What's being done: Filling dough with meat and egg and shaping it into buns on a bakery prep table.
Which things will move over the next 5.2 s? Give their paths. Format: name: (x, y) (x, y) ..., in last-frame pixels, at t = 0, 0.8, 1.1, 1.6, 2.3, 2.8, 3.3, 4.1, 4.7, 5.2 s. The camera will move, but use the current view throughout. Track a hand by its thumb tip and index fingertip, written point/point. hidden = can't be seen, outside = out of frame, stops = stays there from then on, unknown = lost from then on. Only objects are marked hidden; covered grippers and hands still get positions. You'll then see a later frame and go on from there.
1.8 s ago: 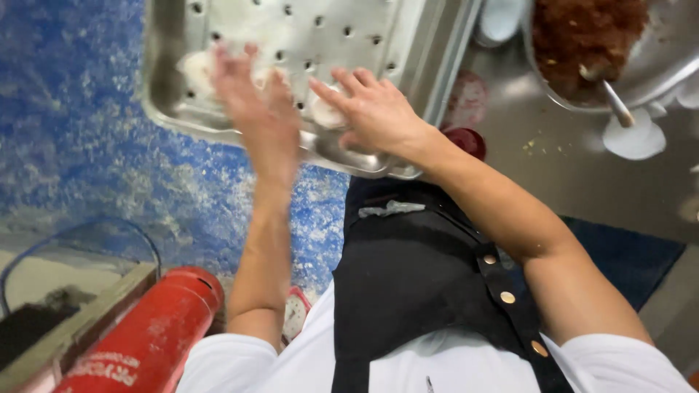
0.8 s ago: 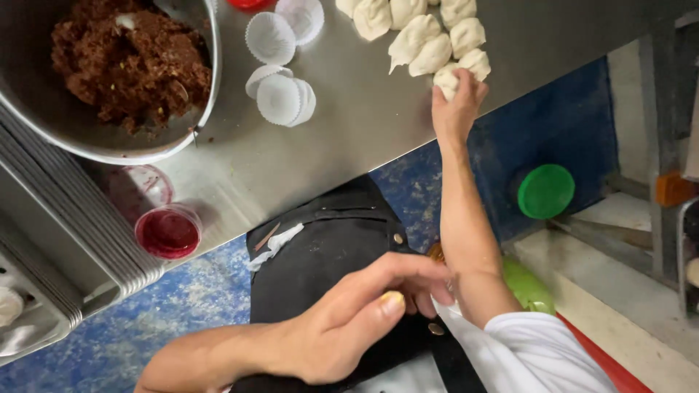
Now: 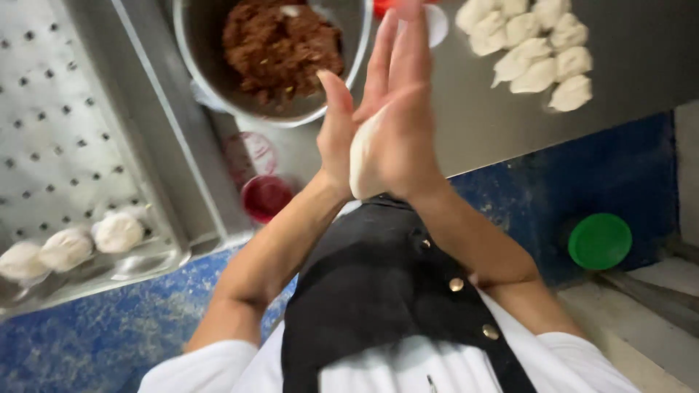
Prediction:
white dough piece: (365, 155) (300, 188) (301, 186) (292, 142) (298, 111) (242, 130) (263, 131) (253, 104) (269, 78) (297, 81)
metal spoon: hidden (322, 82) (345, 71) (340, 64) (350, 76) (338, 78) (317, 109) (330, 94) (312, 99) (312, 99)
left hand: (325, 71)/(391, 27) (297, 192)/(299, 193) (296, 185)/(309, 182) (288, 141)/(300, 135) (264, 102)/(294, 90) (214, 123)/(241, 107) (244, 126)/(262, 111) (247, 102)/(247, 86) (246, 71)/(260, 61) (277, 74)/(288, 62)
right hand: (356, 96)/(414, 24) (283, 105)/(288, 98) (313, 85)/(325, 77) (315, 75)/(311, 68) (330, 91)/(317, 75) (326, 83)/(312, 69) (313, 121)/(293, 106) (324, 109)/(322, 83) outside outside

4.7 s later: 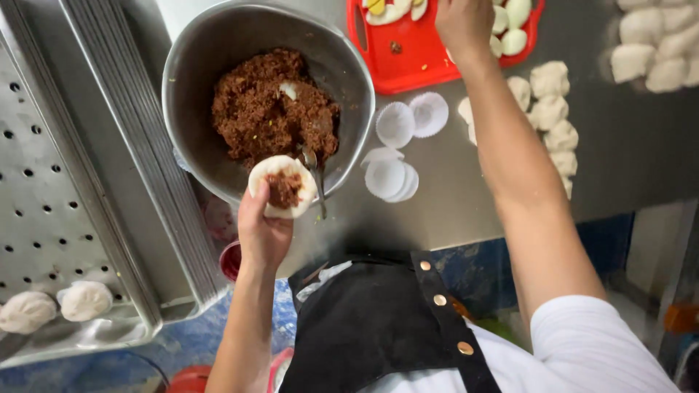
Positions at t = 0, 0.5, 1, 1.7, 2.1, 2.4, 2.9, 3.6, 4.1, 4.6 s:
white dough piece: (282, 187) (310, 196) (321, 253) (328, 235) (329, 244) (327, 240) (327, 250) (330, 264) stops
boiled egg slice: hidden (425, 38) (441, 63) (356, 224) (360, 232) (356, 227) (333, 245) (333, 276) (335, 271) (334, 269)
left hand: (260, 185)/(273, 166) (291, 192)/(301, 172) (307, 253)/(320, 228) (326, 231)/(334, 222) (328, 238)/(338, 230) (328, 233)/(336, 227) (326, 246)/(338, 233) (328, 265)/(341, 243) (339, 285)/(346, 256) (332, 287)/(341, 247)
right hand: outside (441, 17)/(450, 15) (436, 67)/(445, 50) (355, 228)/(356, 215) (360, 235)/(360, 223) (362, 231)/(359, 222) (339, 255)/(340, 243) (344, 284)/(338, 268) (358, 289)/(351, 276) (366, 274)/(369, 271)

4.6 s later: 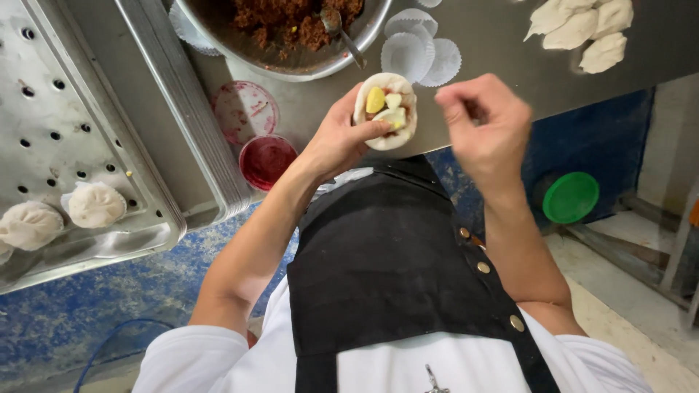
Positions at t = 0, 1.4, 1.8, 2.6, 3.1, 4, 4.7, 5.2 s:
white dough piece: (386, 110) (359, 107) (356, 105) (362, 106) (368, 105) (382, 87) (402, 91) (386, 96)
boiled egg slice: (388, 116) (361, 114) (360, 112) (366, 113) (371, 113) (382, 96) (405, 102) hidden
white paper cup liner: (403, 57) (419, 44) (403, 70) (408, 63) stops
white paper cup liner: hidden (425, 22) (429, 27) (453, 44) (451, 37) (479, 22) stops
left hand: (389, 130)/(396, 88) (364, 117)/(360, 85) (362, 114)/(356, 80) (368, 115)/(363, 80) (374, 115)/(371, 81) (383, 99)/(383, 58) (406, 104)/(406, 66) (406, 112)/(412, 87)
right hand: (434, 101)/(437, 98) (436, 34)/(432, 21) (417, 63)/(405, 52) (461, 29)/(460, 19) (455, 30)/(461, 24) (413, 93)/(416, 61) (443, 97)/(447, 90) (399, 102)/(402, 91)

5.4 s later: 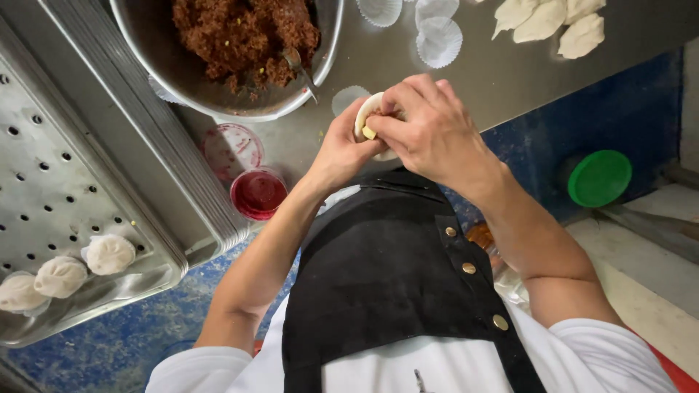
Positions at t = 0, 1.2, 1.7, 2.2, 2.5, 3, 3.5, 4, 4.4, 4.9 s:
white dough piece: (369, 120) (389, 115) (395, 123) (397, 134) (396, 140) (394, 144) (395, 144) (399, 140) (395, 119) (397, 113)
boiled egg slice: hidden (397, 122) (401, 133) (398, 135) (396, 144) (391, 138) hidden hidden hidden hidden
left hand: (389, 140)/(391, 106) (385, 131)/(392, 90) (402, 130)/(404, 101) (392, 141)/(411, 108) (408, 161)/(413, 121) (396, 148)/(412, 109) (396, 146)/(411, 105) (394, 141)/(417, 105) (386, 136)/(387, 76) (390, 123)/(401, 81)
right hand: (380, 132)/(374, 122) (415, 139)/(416, 117) (424, 126)/(430, 119) (417, 134)/(423, 120) (415, 140)/(416, 106) (407, 145)/(402, 115) (405, 147)/(401, 125) (410, 149)/(411, 140) (410, 131)/(420, 125) (396, 126)/(405, 110)

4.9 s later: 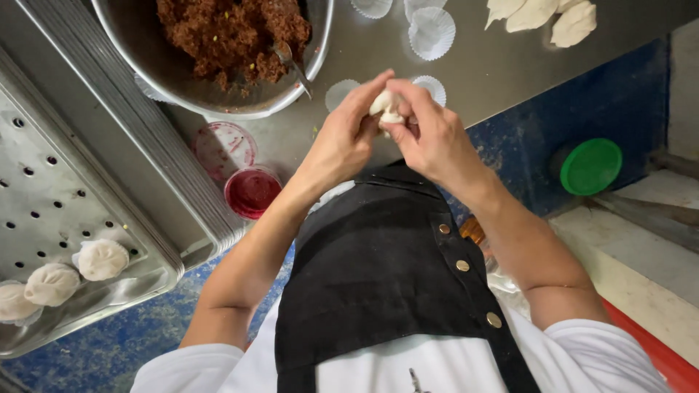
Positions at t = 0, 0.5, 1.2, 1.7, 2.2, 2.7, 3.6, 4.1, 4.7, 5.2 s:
white dough piece: (387, 108) (389, 104) (362, 112) (368, 120) (358, 120) (355, 128) (315, 153) (307, 151) (308, 142) (321, 145)
left hand: (380, 118)/(390, 75) (369, 96)/(380, 75) (338, 123)/(362, 80) (351, 98)/(381, 97) (343, 88)/(369, 91) (336, 91)/(363, 111) (282, 116)/(335, 133) (276, 115)/(328, 130) (276, 107)/(326, 118) (297, 100)/(342, 128)
right hand: (386, 121)/(395, 105) (392, 117)/(393, 99) (388, 118)/(394, 92) (390, 131)/(390, 111) (376, 132)/(376, 112) (374, 138)/(376, 125) (365, 26)/(368, 29) (354, 16)/(367, 20) (380, 64)/(370, 61) (347, 146)/(345, 138)

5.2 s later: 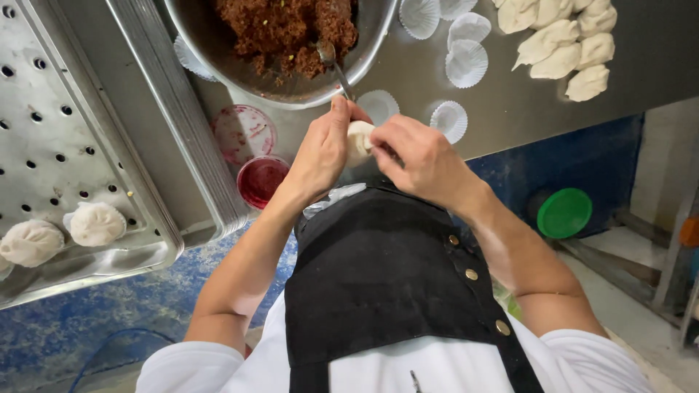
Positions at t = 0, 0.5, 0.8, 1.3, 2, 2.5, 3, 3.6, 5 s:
white dough piece: (359, 142) (362, 144) (365, 144) (360, 150) (432, 113) (454, 112) (483, 94) stops
white dough piece: (588, 83) (588, 83) (588, 83) (588, 83) (588, 83) (588, 83) (614, 57) (484, 132) (266, 169)
metal spoon: (335, 68) (335, 68) (335, 68) (335, 68) (335, 68) (335, 68) (335, 68) hidden (312, 44)
white paper cup liner: (448, 121) (448, 121) (448, 121) (448, 121) (448, 121) (468, 112) (484, 97) stops
left hand: (336, 96)/(369, 130) (354, 101)/(369, 137) (361, 105)/(370, 133) (361, 121)/(369, 135) (372, 104)/(374, 116) (447, 77)/(460, 76) (458, 92)/(468, 78) (436, 67)/(476, 53) (278, 170)/(290, 159)
right hand: (376, 147)/(377, 139) (375, 157)/(376, 146) (377, 159)/(379, 152) (383, 168)/(385, 148) (451, 129)/(447, 103) (490, 117)/(507, 83) (563, 78)/(596, 60) (486, 119)/(475, 101) (323, 44)/(336, 38)

